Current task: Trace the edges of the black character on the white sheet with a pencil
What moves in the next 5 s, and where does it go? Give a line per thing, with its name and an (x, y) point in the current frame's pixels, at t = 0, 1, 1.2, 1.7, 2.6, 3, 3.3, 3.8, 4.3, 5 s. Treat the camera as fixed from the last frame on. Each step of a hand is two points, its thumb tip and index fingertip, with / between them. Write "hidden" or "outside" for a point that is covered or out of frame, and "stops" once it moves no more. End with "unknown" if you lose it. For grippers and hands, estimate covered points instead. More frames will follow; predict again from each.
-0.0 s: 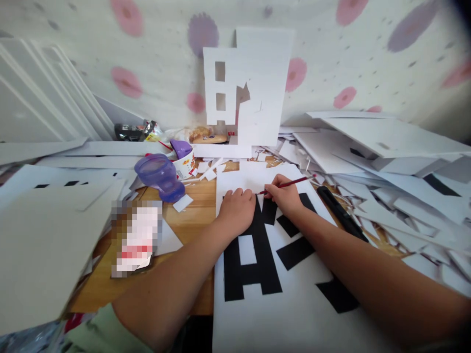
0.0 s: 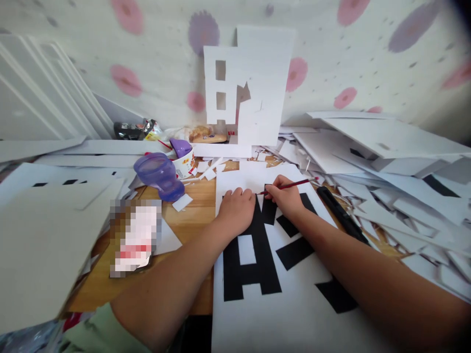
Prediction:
left hand: (249, 203)/(254, 199) (250, 203)/(256, 196) (251, 203)/(256, 197) (251, 203)/(256, 196) (265, 219)/(257, 196) (265, 219)/(257, 196) (265, 220)/(257, 195) (262, 221)/(261, 200) stops
right hand: (266, 186)/(273, 189) (269, 192)/(276, 194) (269, 193)/(276, 196) (270, 196)/(278, 199) (270, 199)/(279, 201) (271, 197)/(280, 198) (269, 198)/(277, 200) (270, 195)/(278, 198) (271, 194)/(279, 197) (272, 190)/(280, 193)

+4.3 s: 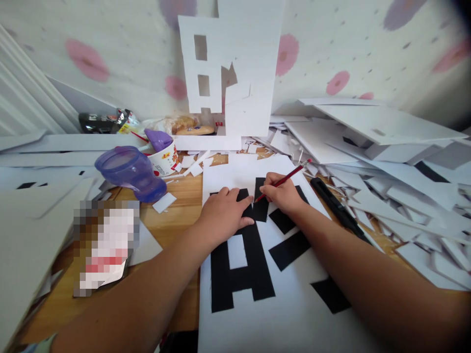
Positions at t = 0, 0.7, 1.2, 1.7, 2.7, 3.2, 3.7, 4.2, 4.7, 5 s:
red pencil: (278, 183) (281, 180) (282, 179) (283, 177) (283, 175) stops
right hand: (262, 189)/(271, 192) (263, 185)/(271, 188) (264, 183)/(272, 186) (264, 180)/(272, 183) (266, 176)/(274, 180) (266, 175)/(273, 179) (265, 173)/(273, 177) (265, 170)/(273, 175) (264, 171)/(268, 176) (265, 170)/(268, 174)

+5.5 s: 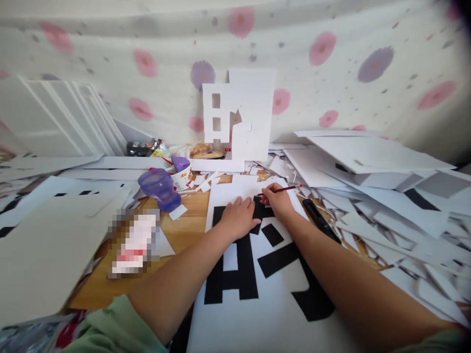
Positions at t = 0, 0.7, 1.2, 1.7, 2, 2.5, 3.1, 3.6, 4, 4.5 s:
red pencil: (276, 191) (275, 188) (275, 186) (275, 188) (275, 189) (275, 188) (279, 188) (281, 187) (283, 186) (288, 185)
right hand: (262, 189)/(266, 192) (261, 189)/(266, 191) (262, 190)/(266, 192) (262, 190)/(267, 192) (263, 191)/(268, 193) (265, 190)/(269, 192) (268, 190)/(272, 192) (270, 191)/(274, 192) (272, 191)/(276, 192) (276, 190)/(279, 190)

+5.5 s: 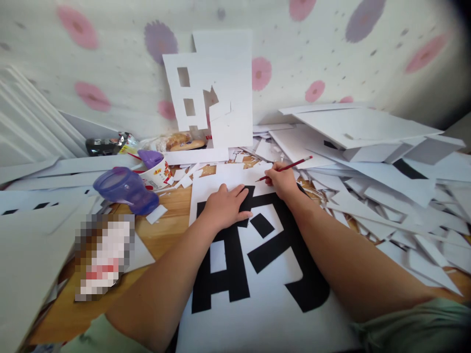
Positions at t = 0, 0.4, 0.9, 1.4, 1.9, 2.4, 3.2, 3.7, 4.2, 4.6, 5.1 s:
red pencil: (282, 170) (282, 181) (278, 184) (278, 183) (279, 180) (281, 179) (282, 188) (278, 189) (279, 187) (283, 185) (291, 183)
right hand: (266, 174)/(271, 175) (263, 184)/(271, 187) (261, 188)/(268, 191) (262, 186)/(268, 189) (261, 182)/(269, 186) (262, 180)/(269, 183) (262, 188)/(270, 193) (260, 189)/(268, 194) (262, 188)/(270, 194) (269, 188)/(275, 192) (275, 186)/(281, 189)

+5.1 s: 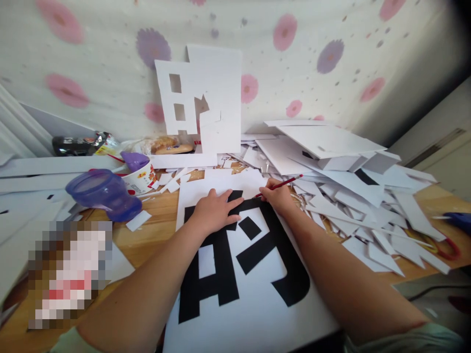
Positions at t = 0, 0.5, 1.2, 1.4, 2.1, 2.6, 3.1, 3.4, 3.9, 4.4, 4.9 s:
red pencil: (276, 187) (273, 188) (277, 186) (278, 186) (284, 184) (279, 187) (277, 186) (281, 185) (287, 183) stops
right hand: (262, 190)/(268, 193) (257, 191)/(263, 194) (263, 191)/(267, 194) (264, 191)/(268, 193) (270, 189)/(274, 190) (263, 190)/(268, 193) (263, 191)/(268, 193) (267, 190)/(271, 192) (273, 188)/(277, 188) stops

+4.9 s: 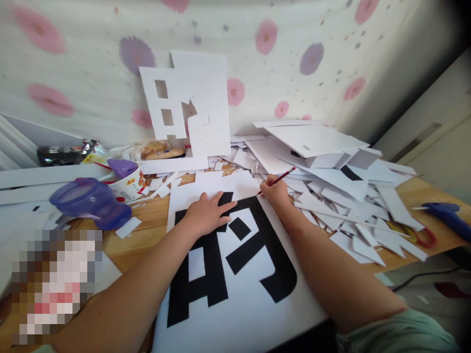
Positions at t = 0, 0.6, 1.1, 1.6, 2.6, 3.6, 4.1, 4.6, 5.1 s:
red pencil: (276, 181) (280, 192) (284, 192) (281, 191) (289, 208) (296, 219) (302, 219) (304, 226) (314, 235)
left hand: (230, 217)/(235, 203) (253, 211)/(253, 198) (252, 210)/(257, 198) (259, 214)/(258, 198) (261, 216)/(258, 199) (261, 217)/(265, 210) (264, 228)/(269, 215) (265, 232)/(268, 214) (265, 232)/(268, 214)
right hand: (263, 186)/(267, 188) (265, 190)/(271, 195) (268, 193)/(273, 197) (265, 194)/(272, 198) (269, 204)/(276, 210) (273, 212)/(280, 219) (276, 215)/(283, 222) (279, 220)/(287, 229) (283, 226)/(292, 236)

